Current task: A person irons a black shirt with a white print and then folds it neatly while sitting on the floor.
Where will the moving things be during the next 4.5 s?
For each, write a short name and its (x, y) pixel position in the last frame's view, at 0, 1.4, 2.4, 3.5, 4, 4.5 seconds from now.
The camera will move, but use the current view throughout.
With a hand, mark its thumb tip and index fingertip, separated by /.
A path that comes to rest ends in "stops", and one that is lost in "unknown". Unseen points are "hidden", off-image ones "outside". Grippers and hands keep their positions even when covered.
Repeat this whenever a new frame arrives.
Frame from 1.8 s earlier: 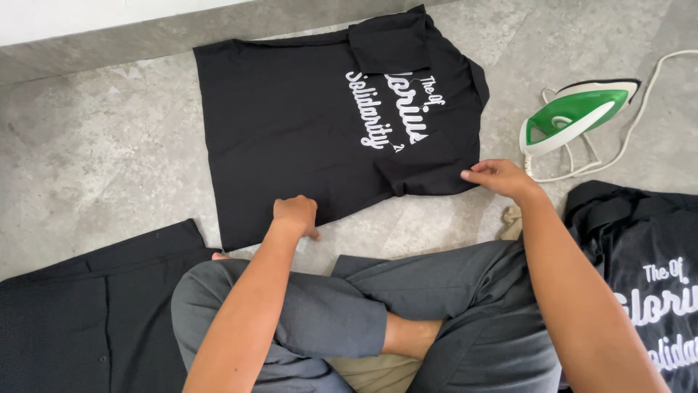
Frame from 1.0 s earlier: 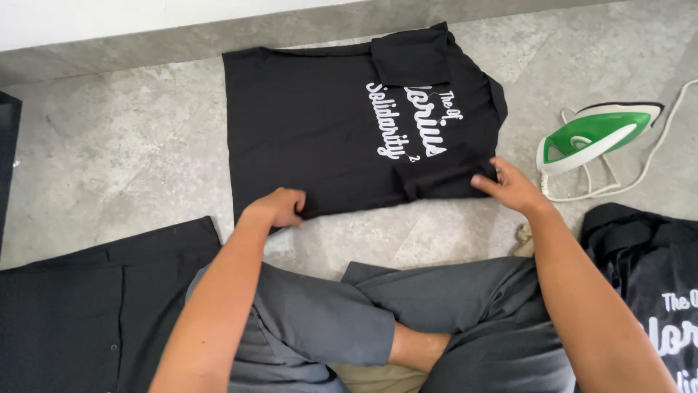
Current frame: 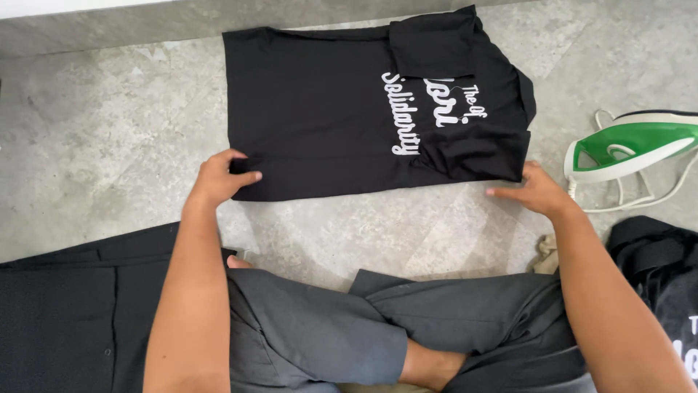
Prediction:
black button-up shirt with white print: (373, 111) (374, 184) (381, 164) (383, 182) (367, 117) (368, 115)
left hand: (256, 175)/(244, 161) (207, 166)/(208, 129) (232, 164)/(235, 159) (230, 185)/(242, 184) (191, 84)/(200, 84) (227, 135)/(218, 139)
right hand: (494, 195)/(496, 178) (539, 181)/(527, 130) (509, 172)/(521, 176) (517, 187)/(508, 172) (523, 87)/(526, 77) (470, 147)/(477, 163)

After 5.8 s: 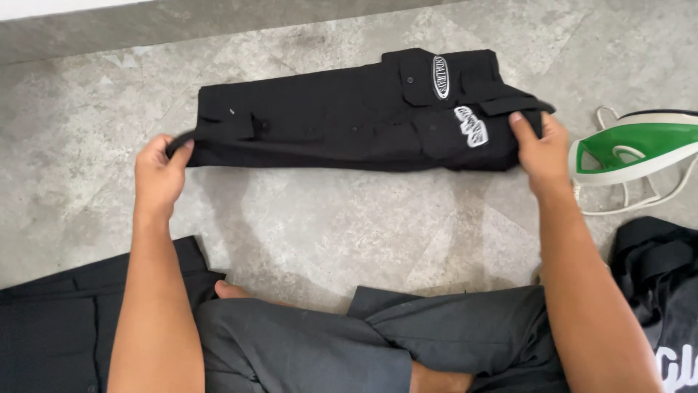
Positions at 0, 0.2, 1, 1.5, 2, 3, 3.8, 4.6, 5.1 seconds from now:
black button-up shirt with white print: (365, 120) (365, 135) (368, 143) (369, 151) (369, 151) (372, 156) (365, 153) (369, 149) (381, 166)
left hand: (191, 144)/(189, 151) (184, 142)/(182, 144) (221, 210)/(210, 189) (220, 212)/(210, 184) (275, 172)/(253, 157) (432, 239)/(456, 224) (394, 190)/(392, 205) (402, 251)/(402, 243) (332, 136)/(327, 129)
right hand: (516, 113)/(517, 120) (517, 136)/(518, 140) (500, 189)/(494, 176) (514, 233)/(507, 226) (512, 209)/(504, 171) (523, 208)/(492, 191) (486, 184)/(502, 209) (503, 218)/(511, 216) (487, 143)/(496, 133)

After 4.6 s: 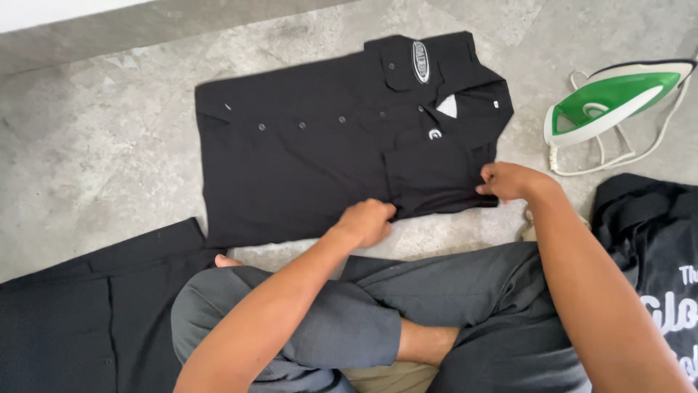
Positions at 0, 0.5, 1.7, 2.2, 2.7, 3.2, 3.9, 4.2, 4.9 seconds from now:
black button-up shirt with white print: (351, 136) (362, 150) (358, 176) (355, 177) (350, 152) (349, 151) (349, 158) (344, 133) (342, 131)
left hand: (385, 226)/(387, 220) (315, 126)/(310, 120) (271, 154)/(262, 136) (261, 137)/(263, 122) (257, 102)/(253, 97) (251, 82)/(247, 80) (239, 100)/(239, 90) (226, 60)/(225, 50) (203, 66)/(205, 61)
right hand: (482, 193)/(490, 191) (459, 122)/(467, 113) (441, 95)/(457, 85) (434, 75)/(434, 71) (420, 33)/outside (433, 164)/(403, 175) (455, 116)/(452, 127) (453, 51)/(443, 56) (427, 73)/(445, 44)

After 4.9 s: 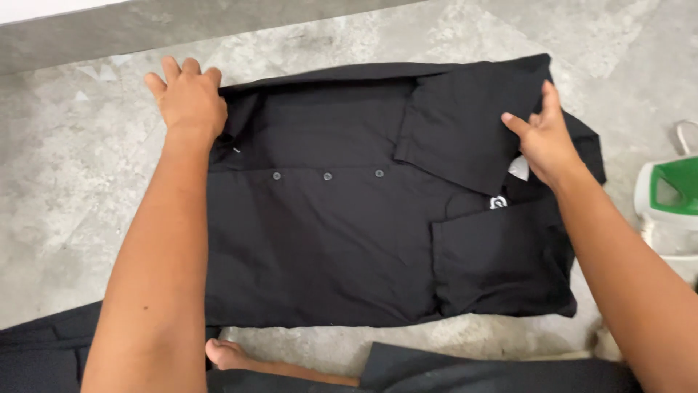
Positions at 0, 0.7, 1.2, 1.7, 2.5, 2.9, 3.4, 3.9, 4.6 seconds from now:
black button-up shirt with white print: (387, 191) (385, 188) (384, 185) (384, 181) (394, 185) (390, 177) (386, 166) (396, 171) (404, 192)
left hand: (206, 97)/(209, 89) (272, 157)/(248, 127) (271, 166)/(247, 140) (270, 165)/(249, 137) (294, 189)/(269, 156) (294, 182)/(268, 151) (358, 250)/(329, 197) (367, 288)/(333, 219) (382, 321)/(366, 281)
right hand: (510, 121)/(541, 81) (499, 133)/(493, 115) (488, 109)/(482, 82) (506, 101)/(513, 73) (507, 168)/(527, 135) (503, 163)/(530, 130) (488, 189)/(499, 159) (520, 215)/(534, 179) (524, 269)/(536, 233)

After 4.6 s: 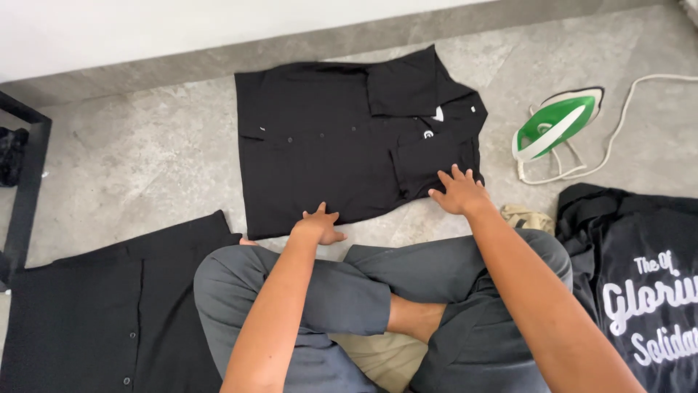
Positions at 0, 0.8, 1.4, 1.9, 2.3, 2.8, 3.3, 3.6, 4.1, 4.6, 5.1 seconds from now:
black button-up shirt with white print: (354, 144) (352, 138) (345, 134) (338, 122) (337, 121) (346, 115) (354, 113) (353, 117) stops
left hand: (344, 234)/(335, 216) (357, 210)/(351, 194) (313, 155)/(293, 140) (303, 145)/(286, 134) (319, 144)/(311, 137) (390, 134)/(389, 135) (405, 223)/(408, 214) (410, 195)/(407, 172) (406, 209)/(401, 171) (410, 225)/(416, 192) (427, 235)/(444, 213)
right hand: (432, 190)/(442, 174) (431, 171)/(442, 162) (409, 150)/(425, 133) (396, 136)/(410, 119) (409, 126)/(420, 111) (447, 134)/(443, 129) (479, 195)/(478, 204) (453, 173)/(456, 161) (450, 162)/(462, 145) (447, 167)/(450, 149) (432, 172)/(430, 153)

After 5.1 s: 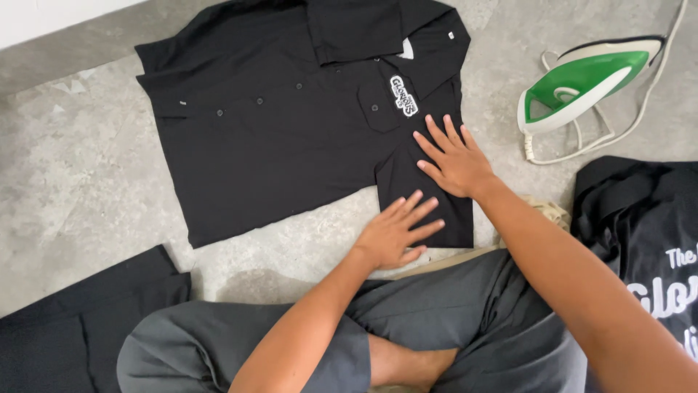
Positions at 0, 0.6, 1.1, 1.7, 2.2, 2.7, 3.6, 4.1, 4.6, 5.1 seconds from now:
left hand: (422, 250)/(441, 222) (429, 255)/(441, 226) (429, 256)/(443, 228) (343, 216)/(342, 180) (243, 237)/(244, 213) (230, 208)/(215, 208) (208, 233)/(194, 222) (373, 176)/(369, 146) (387, 178)/(383, 151) (390, 155)/(378, 125)
right hand: (422, 164)/(418, 137) (427, 159)/(429, 132) (426, 159)/(429, 132) (420, 166)/(418, 136) (426, 172)/(422, 147) (428, 174)/(425, 148) (424, 158)/(431, 146) (428, 138)/(426, 114) (429, 130)/(427, 107) (411, 124)/(408, 99)

